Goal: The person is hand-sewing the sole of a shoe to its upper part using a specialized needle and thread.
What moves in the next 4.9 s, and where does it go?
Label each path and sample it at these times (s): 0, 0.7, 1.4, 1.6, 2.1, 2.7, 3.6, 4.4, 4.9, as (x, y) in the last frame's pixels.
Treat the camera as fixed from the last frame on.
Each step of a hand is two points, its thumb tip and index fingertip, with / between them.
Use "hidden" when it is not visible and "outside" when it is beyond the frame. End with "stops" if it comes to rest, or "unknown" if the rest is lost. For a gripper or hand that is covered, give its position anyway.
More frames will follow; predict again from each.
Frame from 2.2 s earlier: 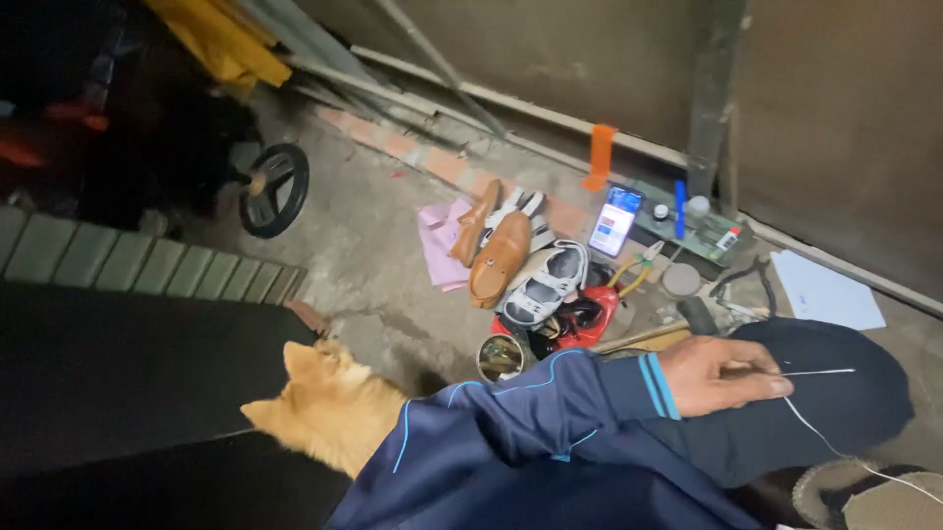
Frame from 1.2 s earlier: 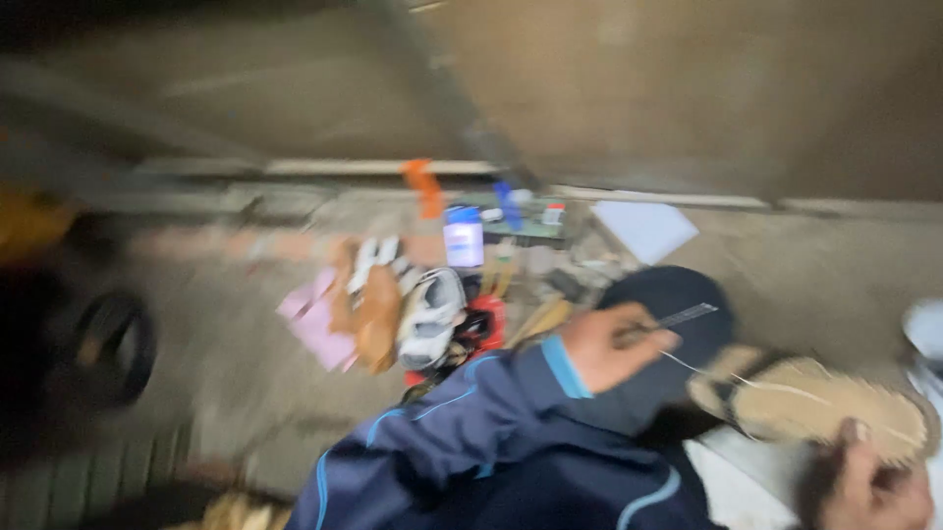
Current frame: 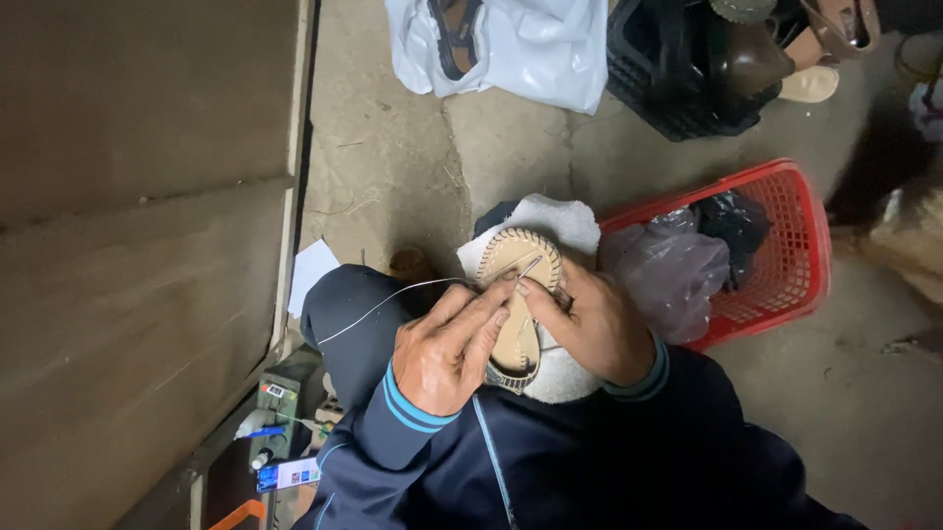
tan thong sandal: (516, 306) (471, 320) (434, 327) (435, 327) (421, 345) (425, 340) (422, 340) (414, 348) (422, 339)
sewing awl: (504, 281) (433, 315) (382, 306) (383, 306) (387, 306) (395, 294) (395, 295) (373, 315) (364, 335)
white thread: (413, 287) (413, 287) hidden hidden hidden (438, 261) (456, 278) (451, 269) (430, 269)
left hand: (497, 313)/(513, 288) (434, 338)/(452, 309) (378, 326)/(409, 300) (395, 314)/(419, 298) (374, 322)/(392, 305) (388, 305)/(395, 312) (391, 305)/(391, 319) (399, 317)/(363, 339) (391, 328)/(368, 354)
right hand: (517, 284)/(539, 280) (462, 302)/(500, 293) (416, 314)/(453, 304) (419, 312)/(453, 302) (524, 254)/(545, 244) (466, 306)/(463, 308) (452, 316)/(445, 320) (428, 297)/(407, 261) (473, 306)/(456, 301)

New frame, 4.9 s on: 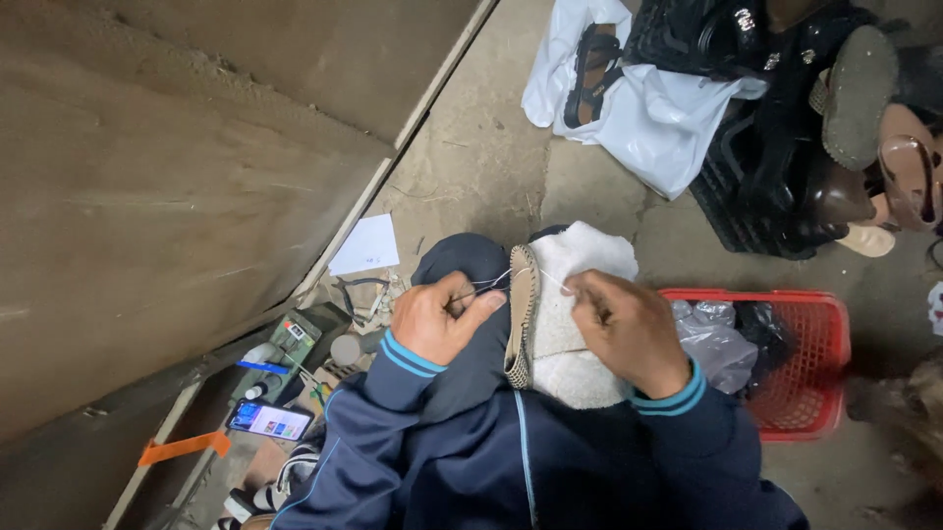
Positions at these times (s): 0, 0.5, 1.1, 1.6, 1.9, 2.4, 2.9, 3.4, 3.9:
sewing awl: (471, 294) (477, 295) (483, 317) (503, 289) (518, 278) (375, 329) (440, 308) (506, 286) (509, 296)
white thread: (516, 269) (507, 266) (513, 285) (523, 272) (545, 278) (463, 297) (497, 274) (434, 283) (439, 284)
left hand: (501, 296)/(464, 314) (497, 292)/(490, 292) (502, 314)/(500, 322) (504, 293)/(497, 294) (523, 279)/(521, 271) (398, 329)/(403, 327) (480, 287)/(485, 260) (516, 282)/(530, 274) (519, 297)/(531, 277)
right hand: (583, 302)/(567, 293) (583, 301)/(589, 300) (540, 297)/(552, 288) (550, 297)/(567, 299) (548, 297)/(564, 299) (577, 271)/(581, 289) (600, 284)/(611, 258) (588, 266)/(605, 300) (579, 299)/(573, 260)

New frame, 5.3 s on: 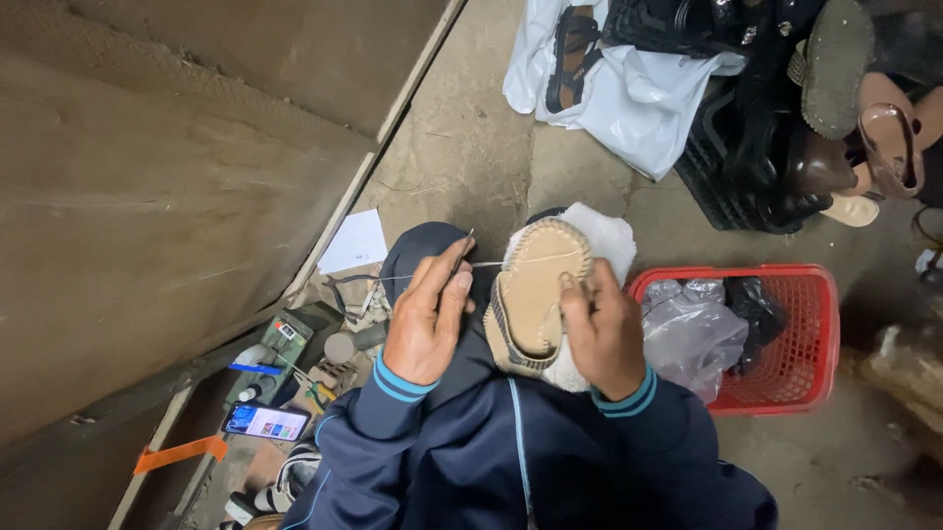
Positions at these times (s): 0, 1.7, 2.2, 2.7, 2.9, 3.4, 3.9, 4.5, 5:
tan thong sandal: (536, 297) hidden hidden (618, 255) (583, 303) (542, 312) (527, 306) (520, 302) (692, 289)
sewing awl: (460, 259) (332, 351) (359, 313) (382, 366) (366, 388) (348, 338) (454, 269) (426, 281) (397, 286)
white thread: (486, 265) hidden hidden (507, 266) (464, 308) (445, 284) (440, 268) (453, 272) (641, 233)
left hand: (457, 276)/(468, 243) (343, 344)/(332, 326) (367, 307)/(349, 292) (388, 338)/(396, 327) (380, 353)/(386, 343) (373, 308)/(382, 303) (449, 285)/(462, 265) (430, 300)/(431, 279) (408, 295)/(412, 279)

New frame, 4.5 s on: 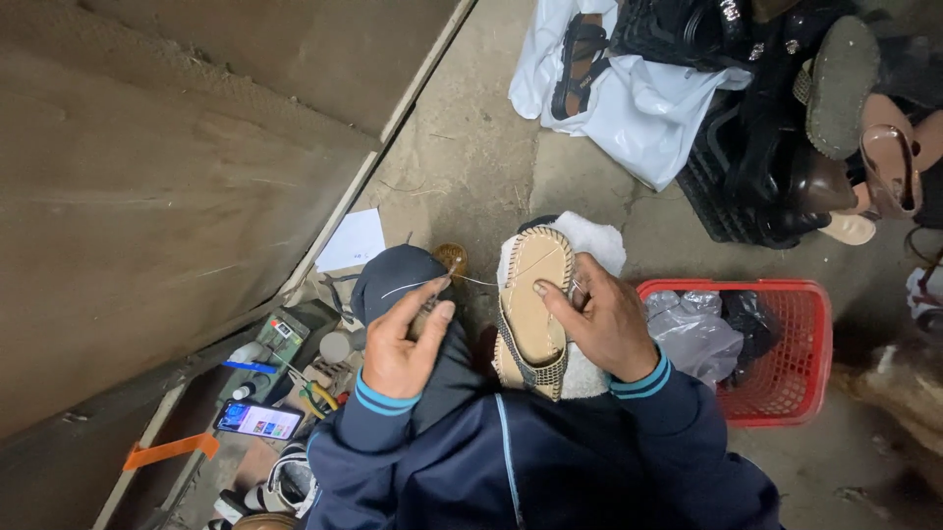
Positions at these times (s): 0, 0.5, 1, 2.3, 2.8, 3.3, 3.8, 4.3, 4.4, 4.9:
tan thong sandal: (533, 312) (712, 307) (565, 360) (513, 356) (511, 355) (507, 369) (501, 372) (503, 371) stops
sewing awl: (439, 289) (409, 293) (507, 317) (471, 291) (461, 294) (451, 297) (447, 299) (482, 275) (482, 273) (489, 278)
white thread: (464, 278) (661, 245) hidden hidden hidden hidden hidden hidden hidden (511, 284)
left hand: (443, 308)/(444, 286) (420, 303)/(424, 285) (487, 343)/(505, 313) (462, 296)/(486, 278) (470, 288)/(495, 280) (472, 297)/(494, 287) (455, 300)/(472, 288) (464, 284)/(469, 291) (467, 283)/(469, 293) (473, 285)/(472, 294)
right hand: (541, 292)/(573, 297) (773, 293)/(768, 276) (572, 305)/(578, 307) (501, 298)/(516, 299) (500, 297)/(517, 295) (497, 308)/(518, 307) (562, 278)/(568, 276) (517, 301)/(512, 293) (537, 300)/(523, 297) (517, 294)/(508, 262)

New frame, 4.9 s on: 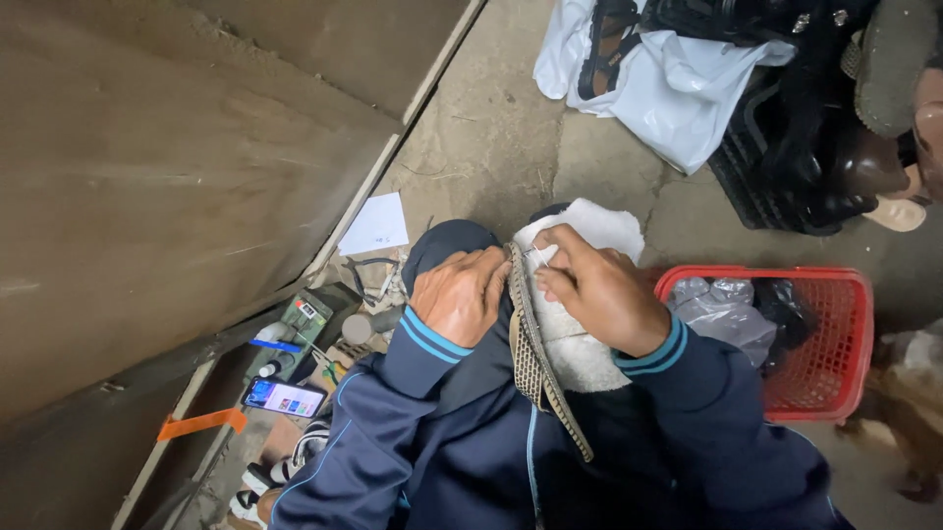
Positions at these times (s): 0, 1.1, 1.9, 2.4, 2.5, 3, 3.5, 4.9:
tan thong sandal: (535, 353) (544, 357) (535, 348) (542, 353) (540, 354) (547, 352) (554, 351) (539, 343)
sewing awl: (516, 259) (457, 290) (446, 292) (479, 305) (483, 313) (507, 284) (520, 279) (510, 286)
white thread: (538, 266) (495, 274) (495, 277) (512, 277) (514, 278) (541, 273) (562, 275) (442, 271)
left hand: (500, 266)/(499, 275) (495, 295)/(440, 302) (471, 286)/(466, 297) (494, 307)/(483, 317) (503, 313)/(488, 322) (506, 291)/(497, 292) (532, 283)/(534, 275) (498, 284)/(503, 279)
right hand: (545, 276)/(535, 244) (554, 257)/(537, 244) (597, 307)/(584, 313) (532, 290)/(542, 257) (533, 288)/(539, 259) (547, 285)/(555, 270) (560, 284)/(566, 270) (556, 279)/(561, 248)

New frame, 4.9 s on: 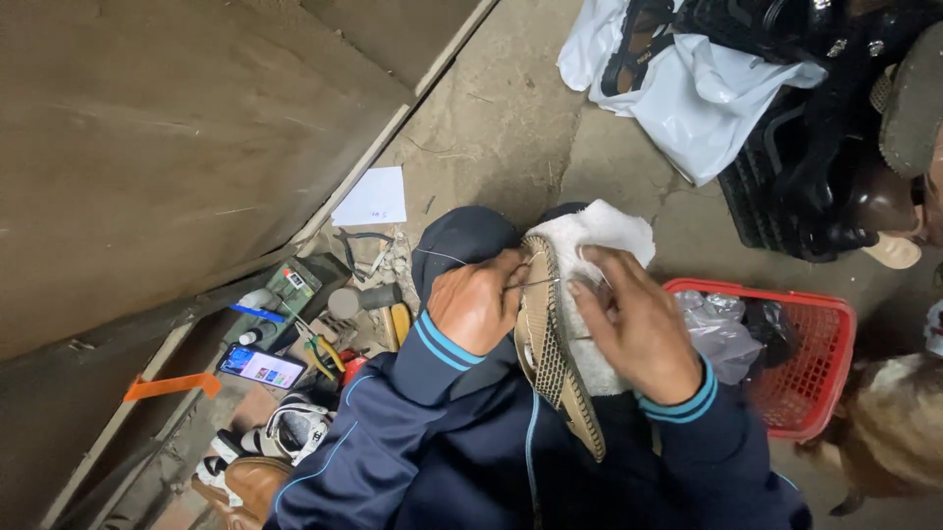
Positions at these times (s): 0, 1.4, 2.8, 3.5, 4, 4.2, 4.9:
tan thong sandal: (548, 346) (579, 350) (609, 356) (610, 354) (608, 355) (605, 356) (542, 346)
sewing awl: (525, 284) hidden (589, 294) (597, 285) (594, 286) (593, 285) (507, 281)
left hand: (512, 281)/(518, 276) (574, 304)/(570, 248) (571, 319)/(586, 301) (579, 310)/(591, 291) (581, 309)/(589, 302) (580, 310)/(589, 304) (489, 303)/(512, 276)
right hand: (578, 284)/(585, 253) (585, 352)/(597, 309) (607, 326)/(630, 313) (607, 321)/(624, 313) (606, 322)/(626, 315) (605, 322)/(625, 316) (514, 340)/(550, 288)

